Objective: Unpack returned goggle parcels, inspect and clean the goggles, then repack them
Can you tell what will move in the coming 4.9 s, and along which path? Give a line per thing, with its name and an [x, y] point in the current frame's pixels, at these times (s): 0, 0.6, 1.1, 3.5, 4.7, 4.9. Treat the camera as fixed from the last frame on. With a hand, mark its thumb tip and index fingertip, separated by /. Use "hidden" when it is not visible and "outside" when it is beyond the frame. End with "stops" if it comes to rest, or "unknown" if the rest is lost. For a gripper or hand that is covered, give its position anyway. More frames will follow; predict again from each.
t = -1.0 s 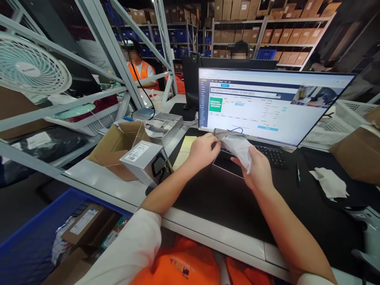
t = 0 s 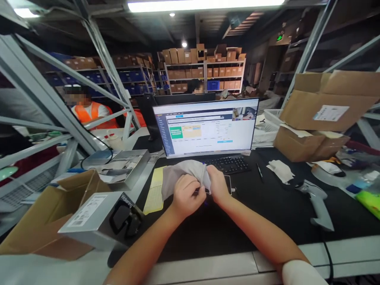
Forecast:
grey drawstring pouch: [185, 173] [193, 171] [208, 169] [173, 191] [249, 155] [240, 161]
black zip goggle case: [189, 191] [189, 191] [189, 191] [189, 191] [210, 183] [202, 173]
left hand: [202, 186]/[200, 194] [199, 184]/[197, 190] [215, 189]/[206, 176] [147, 168]/[143, 171] [204, 182]/[199, 185] [193, 173]/[186, 180]
right hand: [208, 166]/[206, 175] [207, 170]/[212, 182] [215, 166]/[218, 180] [213, 170]/[222, 181] [266, 138]/[262, 141] unknown

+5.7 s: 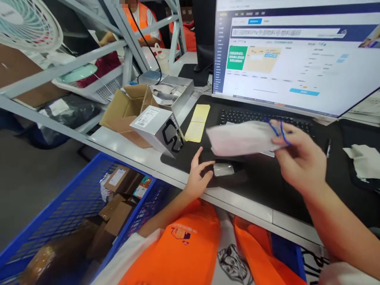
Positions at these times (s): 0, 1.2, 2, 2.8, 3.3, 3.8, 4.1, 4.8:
grey drawstring pouch: [243, 139] [223, 168] [228, 167] [218, 162] [225, 165] [221, 164] hidden hidden
black zip goggle case: [229, 169] [223, 168] [231, 166] [220, 169] [226, 172] [223, 170] [230, 172] [240, 176]
left hand: [210, 170]/[214, 165] [205, 168]/[212, 163] [224, 183]/[219, 176] [212, 167]/[214, 166] [222, 171]/[222, 173] [220, 173]/[220, 168] [221, 170]/[225, 166] [234, 193]/[242, 167]
right hand: [274, 148]/[271, 141] [244, 169]/[241, 171] [253, 167]/[245, 162] [222, 171]/[226, 170] [228, 187]/[228, 178] [224, 186]/[226, 176] [228, 184]/[220, 175] [256, 183]/[243, 175]

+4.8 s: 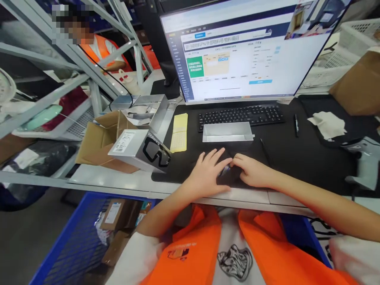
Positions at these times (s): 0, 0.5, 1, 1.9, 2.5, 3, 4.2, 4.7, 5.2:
black zip goggle case: [229, 170] [227, 165] [237, 168] [238, 167] [237, 149] [230, 115] [228, 127] [223, 133] [220, 134]
silver inner box tray: [227, 132] [227, 132] [227, 132] [227, 132] [227, 132] [227, 132] [227, 132] [227, 132] [217, 141]
left hand: [227, 188]/[228, 162] [218, 178]/[226, 153] [230, 181]/[233, 149] [238, 159]/[241, 161] [196, 130]/[208, 128] [198, 110]/[203, 96] unknown
right hand: [245, 172]/[232, 169] [243, 162]/[236, 160] [251, 166]/[258, 174] [241, 172]/[241, 162] [267, 150]/[268, 151] [253, 106]/[258, 106] [241, 111]/[239, 110] [237, 125]/[229, 122] [222, 139]/[223, 125]

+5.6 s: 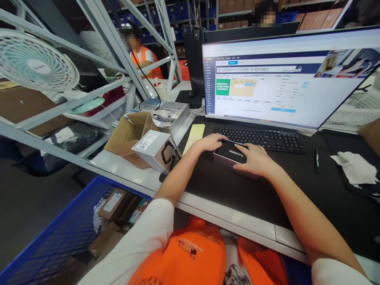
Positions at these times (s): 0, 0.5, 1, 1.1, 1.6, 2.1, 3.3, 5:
black zip goggle case: [232, 151] [229, 152] [239, 156] [249, 163] [258, 168] [240, 158] hidden hidden
silver inner box tray: [229, 160] [222, 163] [216, 173] [230, 181] [244, 173] [232, 162] hidden hidden
silver goggle box with printed picture: [157, 151] [158, 150] [168, 143] [172, 145] [219, 135] [207, 131] [227, 159] [240, 160]
grey barcode scanner: outside outside outside outside outside outside outside [355, 212]
left hand: [220, 143]/[229, 140] [164, 154]/[153, 143] [172, 163]/[148, 151] [174, 159]/[150, 147] [211, 139]/[219, 143] [205, 139]/[199, 132] [231, 179]/[221, 157] [228, 170]/[218, 144]
right hand: [235, 164]/[236, 145] [235, 163]/[233, 148] [242, 172]/[240, 152] [250, 180]/[251, 159] [251, 182]/[262, 163] [238, 175]/[243, 157] [247, 178]/[245, 161] [330, 217]/[344, 233]

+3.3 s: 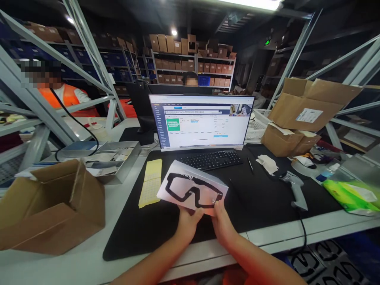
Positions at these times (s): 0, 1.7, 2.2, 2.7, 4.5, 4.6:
silver goggle box with printed picture: [193, 188] [204, 184] [215, 191] [206, 190] stops
grey barcode scanner: [296, 189] [274, 191] [288, 186] [298, 181] stops
left hand: [202, 208]/[187, 189] [197, 200]/[182, 176] [208, 219]/[194, 182] [203, 215]/[196, 184] [161, 182]/[149, 178] [160, 180]/[152, 178]
right hand: [215, 199]/[208, 184] [270, 204]/[280, 211] unknown

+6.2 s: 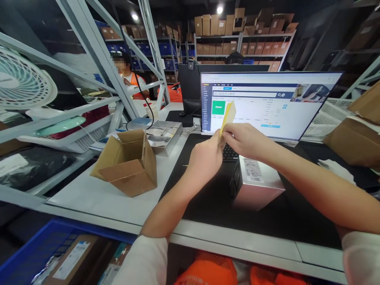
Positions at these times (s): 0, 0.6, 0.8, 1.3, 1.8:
yellow sticker sheet: [227, 119] [188, 145] [186, 147] [187, 152] [188, 156]
left hand: [220, 144]/[220, 130] [190, 138]/[189, 137] [189, 143]/[188, 142] unknown
right hand: [226, 133]/[229, 140] [275, 173]/[272, 180] [282, 184]/[267, 171] [325, 159]/[322, 149] [338, 168]/[337, 169]

